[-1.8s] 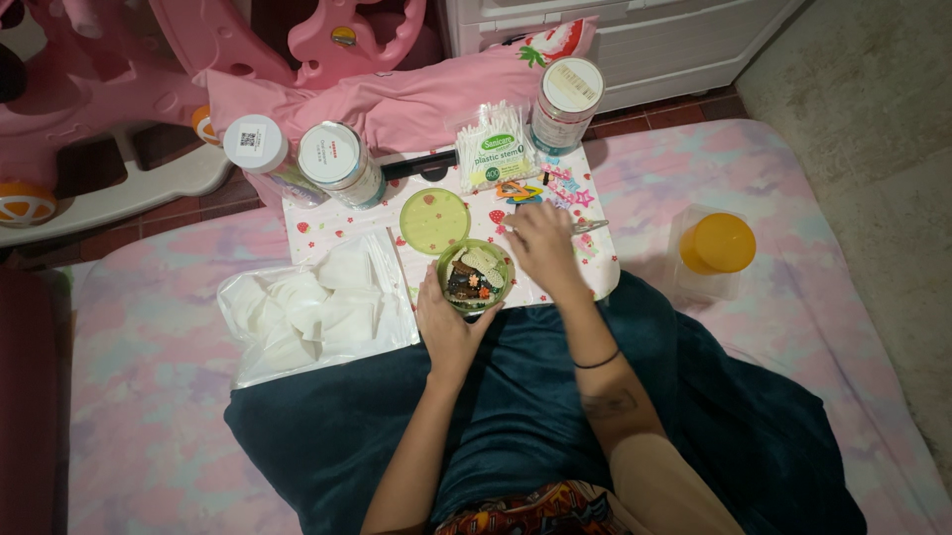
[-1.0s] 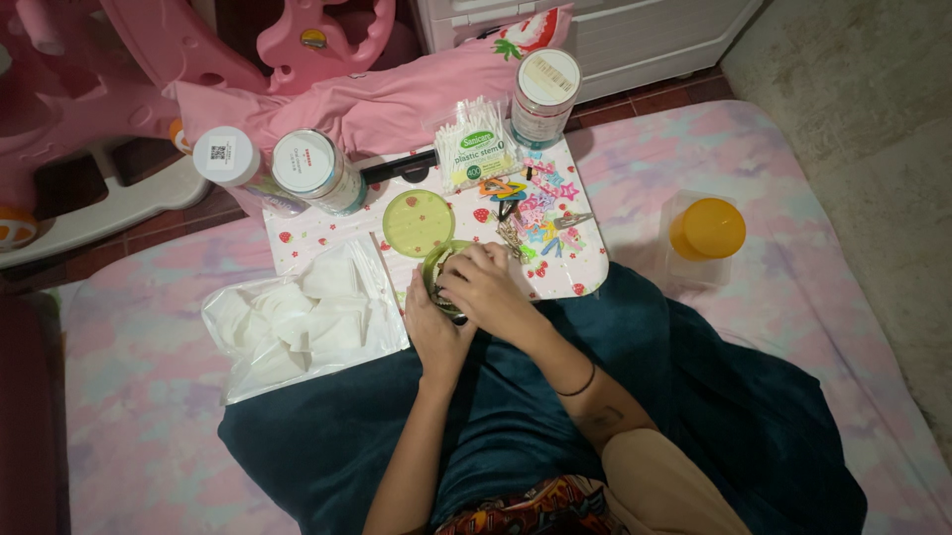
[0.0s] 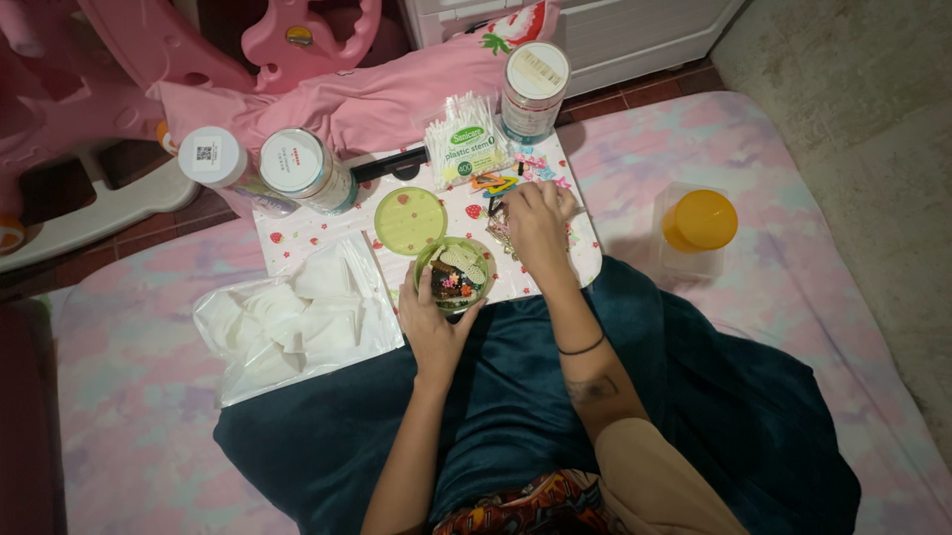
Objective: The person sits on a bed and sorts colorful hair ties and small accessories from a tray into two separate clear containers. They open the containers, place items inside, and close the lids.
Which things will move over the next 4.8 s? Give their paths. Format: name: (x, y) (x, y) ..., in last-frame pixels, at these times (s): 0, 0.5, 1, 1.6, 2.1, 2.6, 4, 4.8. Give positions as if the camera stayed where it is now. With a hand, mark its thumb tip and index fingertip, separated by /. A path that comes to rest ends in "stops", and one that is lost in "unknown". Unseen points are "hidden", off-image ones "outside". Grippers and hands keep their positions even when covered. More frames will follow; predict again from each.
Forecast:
left hand: (481, 299)/(423, 265) (480, 300)/(431, 271) (477, 306)/(460, 281) (473, 302)/(414, 269) (474, 301)/(411, 270) (474, 304)/(411, 270) (475, 303)/(410, 271) (474, 306)/(449, 275)
right hand: (510, 206)/(504, 199) (466, 265)/(462, 260) (580, 221)/(580, 214) (558, 228)/(563, 221) (509, 249)/(510, 244) (511, 227)/(504, 223) (454, 267)/(455, 263) (551, 171)/(544, 169)

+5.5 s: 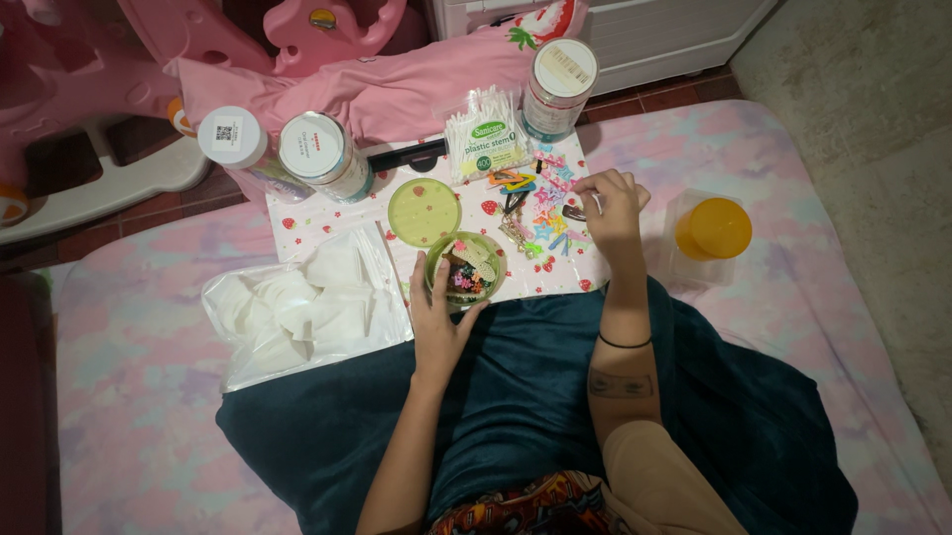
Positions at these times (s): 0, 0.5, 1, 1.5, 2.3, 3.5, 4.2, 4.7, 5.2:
green star hair clip: (533, 248) (533, 248) (533, 248) (533, 248) (533, 248) (533, 248) (530, 248) (496, 273) (458, 300)
blue star hair clip: (562, 242) (562, 242) (557, 241) (527, 252) (466, 275) stops
left hand: (484, 301)/(443, 260) (485, 301)/(444, 260) (485, 301)/(443, 260) (486, 301)/(433, 263) (485, 301)/(430, 264) (487, 304)/(461, 268) (485, 303)/(446, 264) stops
right hand: (581, 195)/(576, 193) (580, 228)/(576, 227) (560, 247)/(568, 240) (499, 261)/(503, 253) (550, 251)/(545, 243) (554, 244)/(551, 233) (534, 252)/(526, 241) (464, 291)/(453, 279) (594, 225)/(602, 216)

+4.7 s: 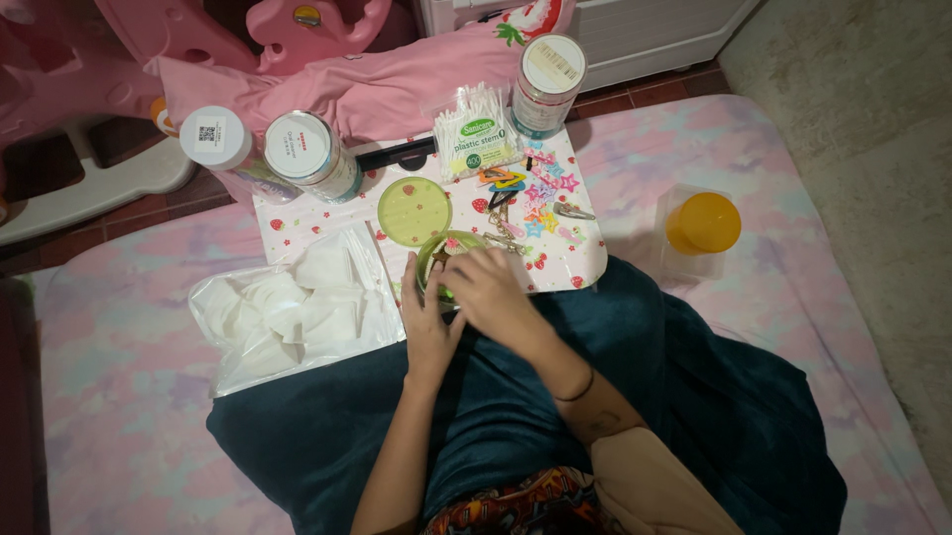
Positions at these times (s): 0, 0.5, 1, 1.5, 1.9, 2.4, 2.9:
green star hair clip: (487, 270) (449, 298) (449, 298) (449, 298) (452, 297) (451, 303) (458, 307)
left hand: (469, 307)/(437, 263) (475, 302)/(440, 266) (475, 301)/(425, 263) (484, 301)/(421, 272) (483, 303)/(418, 274) (470, 302)/(420, 284) (487, 310)/(434, 275)
right hand: (455, 289)/(444, 277) (585, 220)/(592, 212) (581, 223)/(587, 219) (483, 267)/(492, 260) (479, 257)/(483, 242) (565, 211)/(572, 212) (565, 198)/(569, 193)

